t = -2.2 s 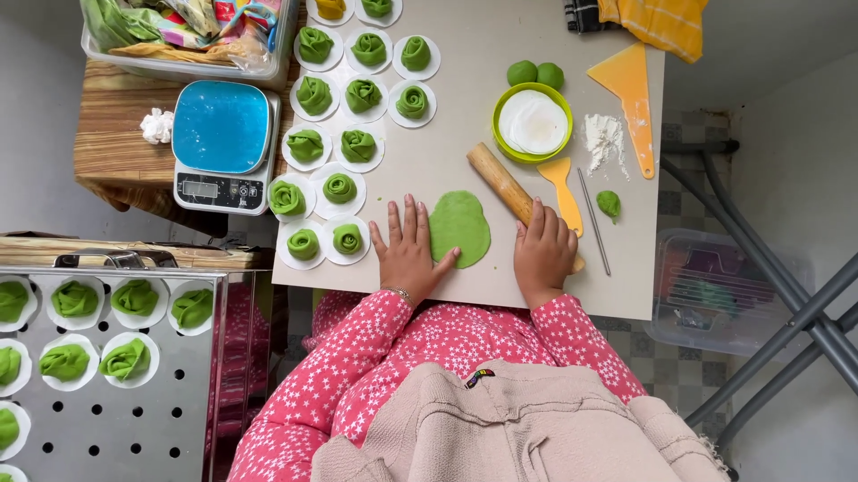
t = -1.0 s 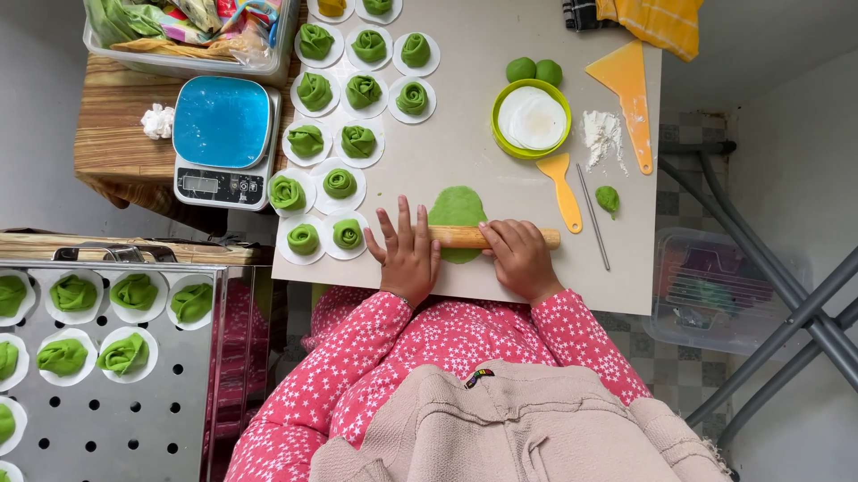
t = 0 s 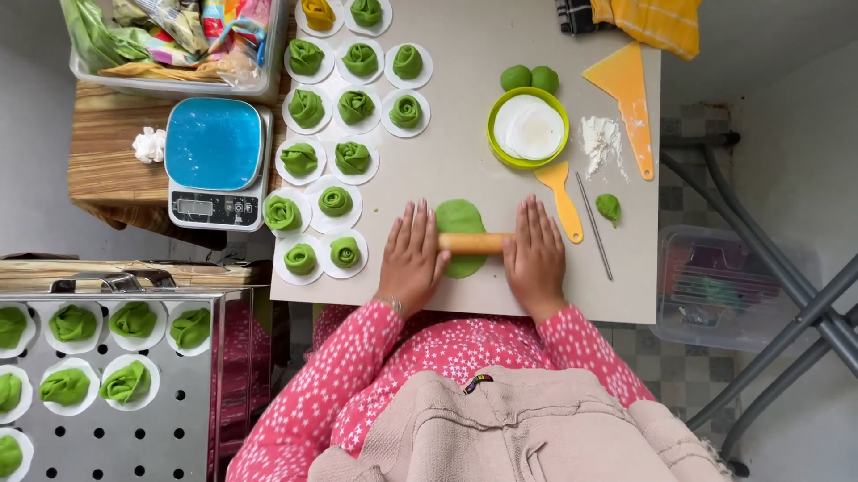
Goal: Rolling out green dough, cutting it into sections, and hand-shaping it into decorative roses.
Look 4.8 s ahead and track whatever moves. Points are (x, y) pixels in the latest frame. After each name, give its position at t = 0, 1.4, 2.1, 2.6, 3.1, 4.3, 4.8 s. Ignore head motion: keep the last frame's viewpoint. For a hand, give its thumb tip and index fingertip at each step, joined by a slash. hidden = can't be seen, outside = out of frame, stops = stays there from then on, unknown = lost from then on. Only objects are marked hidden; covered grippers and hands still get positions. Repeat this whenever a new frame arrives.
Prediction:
wooden rolling pin: (472, 244) (476, 246) (477, 245) (476, 202) (476, 238) (467, 196) (470, 224)
left hand: (450, 253)/(433, 214) (450, 262)/(433, 221) (445, 275)/(431, 235) (454, 183)/(429, 153) (454, 272)/(437, 227) (450, 176)/(429, 143) (447, 247)/(431, 205)
right hand: (507, 239)/(520, 206) (507, 254)/(527, 219) (512, 248)/(527, 213) (506, 164)/(521, 125) (500, 246)/(522, 207) (494, 166)/(518, 129) (499, 227)/(510, 195)

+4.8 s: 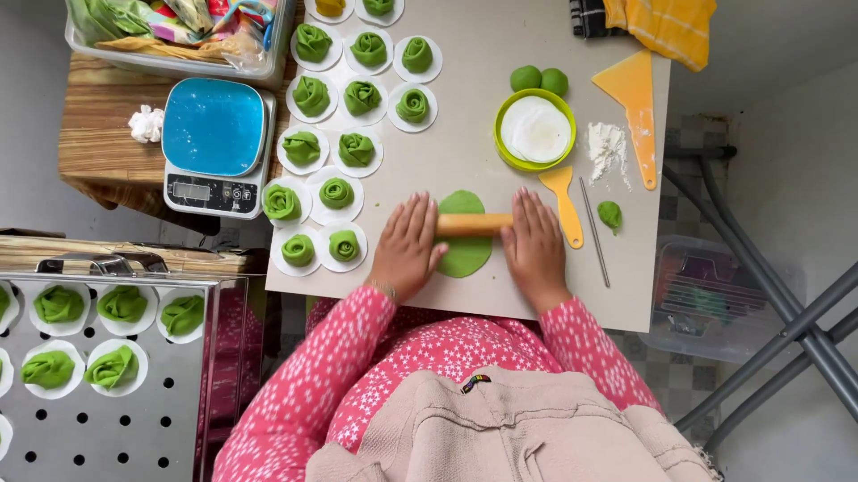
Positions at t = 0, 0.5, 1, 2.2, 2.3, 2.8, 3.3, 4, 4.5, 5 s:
wooden rolling pin: (472, 225) (475, 242) (473, 227) (480, 263) (476, 253) (477, 275) (477, 273) (477, 282) (479, 269) (475, 249)
left hand: (448, 247)/(435, 204) (445, 286)/(438, 240) (452, 203)/(436, 173) (452, 288)/(444, 243) (457, 261)/(443, 220) (447, 314)/(442, 267) (453, 313)/(440, 264) (446, 330)/(437, 281) (455, 292)/(441, 243) (454, 256)/(439, 215)
right hand: (501, 230)/(514, 198) (501, 271)/(512, 233) (500, 211)/(509, 182) (502, 297)/(514, 258) (500, 277)/(514, 237) (508, 325)/(513, 285) (507, 319)/(514, 276) (517, 337)/(519, 293) (509, 307)/(520, 264) (497, 272)/(519, 232)

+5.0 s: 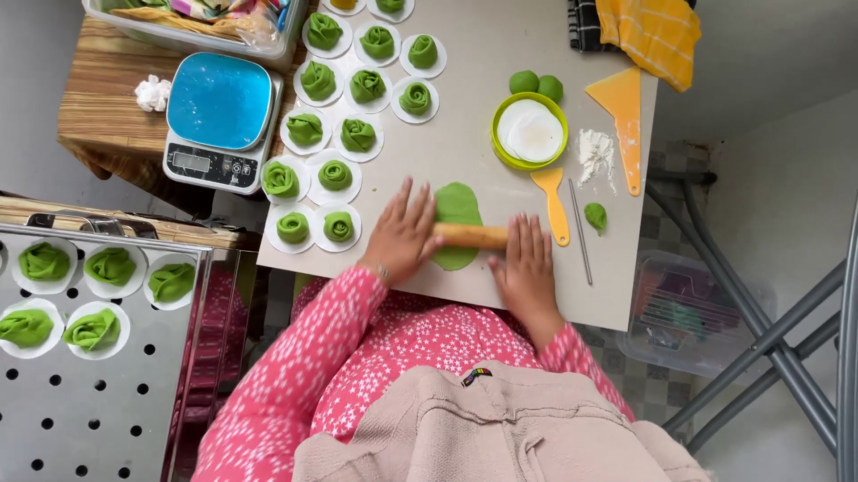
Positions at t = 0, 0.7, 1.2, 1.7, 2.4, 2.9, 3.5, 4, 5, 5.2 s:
wooden rolling pin: (466, 236) (526, 215) stops
flat green dough sheet: (454, 222) (454, 222) (454, 222) (454, 222) (443, 226) (440, 241) (459, 257) (455, 227) stops
left hand: (447, 238)/(435, 199) (460, 268)/(420, 207) (433, 240)/(408, 205) (423, 237)/(410, 205) (427, 237)/(413, 206) (438, 244)/(412, 207) (450, 254)/(451, 258) (430, 210)/(430, 213) (447, 198)/(440, 196) (445, 200)/(444, 197)
right hand: (487, 259)/(510, 221) (531, 250)/(557, 239) (474, 241)/(481, 216) (454, 195)/(451, 179) (444, 196)/(449, 182) (453, 227)/(452, 222) (499, 232)/(493, 232) (502, 214)/(497, 210) (470, 213)/(473, 207) (472, 210)/(476, 206)

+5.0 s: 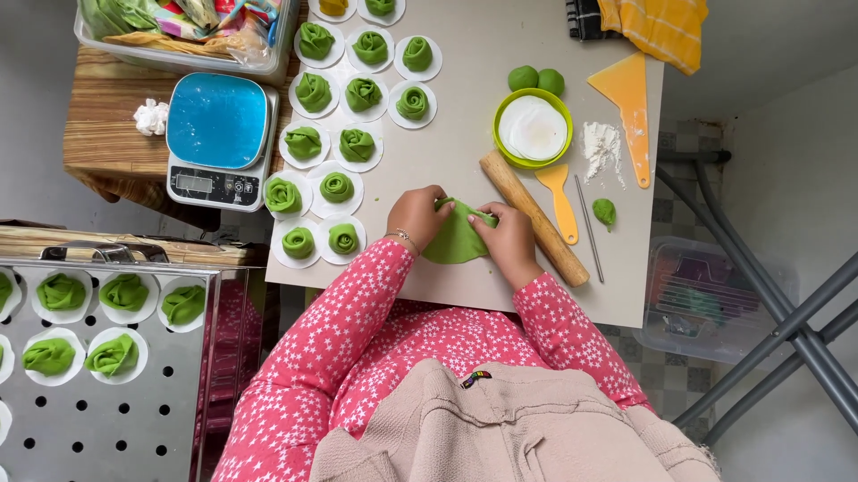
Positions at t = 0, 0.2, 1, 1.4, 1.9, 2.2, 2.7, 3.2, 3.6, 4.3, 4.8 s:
wooden rolling pin: (534, 218) (534, 218) (534, 218) (534, 218) (534, 218) (532, 215) (478, 245) (472, 217) (469, 227) (475, 205) (470, 225)
left hand: (449, 206)/(442, 203) (447, 207)/(445, 205) (438, 192)/(433, 187) (454, 247)/(459, 215) (446, 236)/(436, 199) (430, 259)/(410, 221) (425, 271)/(417, 238) (449, 204)/(429, 171) (445, 231)/(430, 192) (455, 182)/(438, 154) (444, 233)/(436, 193)
right hand: (473, 219)/(476, 212) (474, 217)/(479, 212) (478, 207)/(483, 204) (449, 245)/(457, 208) (502, 238)/(507, 212) (530, 239)/(544, 213) (486, 256)/(481, 232) (507, 195)/(521, 167) (502, 220)/(519, 190) (507, 181)/(534, 147) (494, 228)/(518, 195)

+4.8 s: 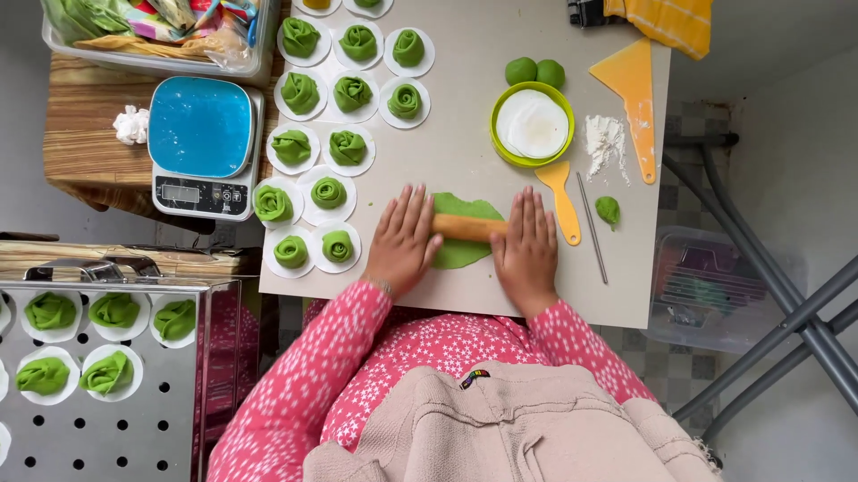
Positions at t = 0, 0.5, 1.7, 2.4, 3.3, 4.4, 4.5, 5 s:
wooden rolling pin: (468, 229) (470, 214) (467, 237) (473, 219) (464, 258) (470, 230) (474, 217) (463, 227)
left hand: (441, 239)/(431, 198) (447, 212)/(434, 175) (432, 271)/(426, 228) (450, 206)/(433, 172) (436, 299)/(431, 252) (443, 226)/(431, 187) (448, 194)/(431, 158) (434, 252)/(428, 214)
right hand: (492, 232)/(517, 197) (497, 206)/(524, 168) (484, 272)/(506, 231) (502, 210)/(516, 177) (497, 302)/(505, 263) (503, 240)/(519, 206) (508, 213)/(527, 179) (495, 257)/(497, 224)

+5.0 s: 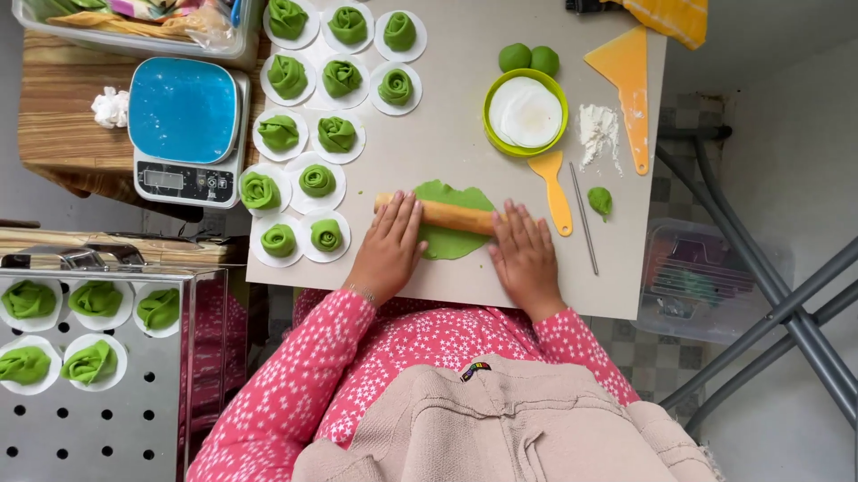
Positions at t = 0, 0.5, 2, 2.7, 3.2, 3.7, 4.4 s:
wooden rolling pin: (456, 217) (469, 198) (469, 219) (467, 246) (465, 261) (518, 193) (517, 193)
left hand: (426, 242)/(421, 203) (437, 207)/(426, 169) (430, 218)/(422, 182) (436, 270)/(430, 224) (424, 299)/(427, 258) (450, 253)/(459, 219) (449, 252)/(451, 213)
right hand: (488, 247)/(490, 214) (498, 222)/(511, 190) (510, 226)/(523, 191) (503, 262)/(510, 230) (505, 285)/(515, 261) (540, 234)/(558, 222) (592, 213)/(608, 197)

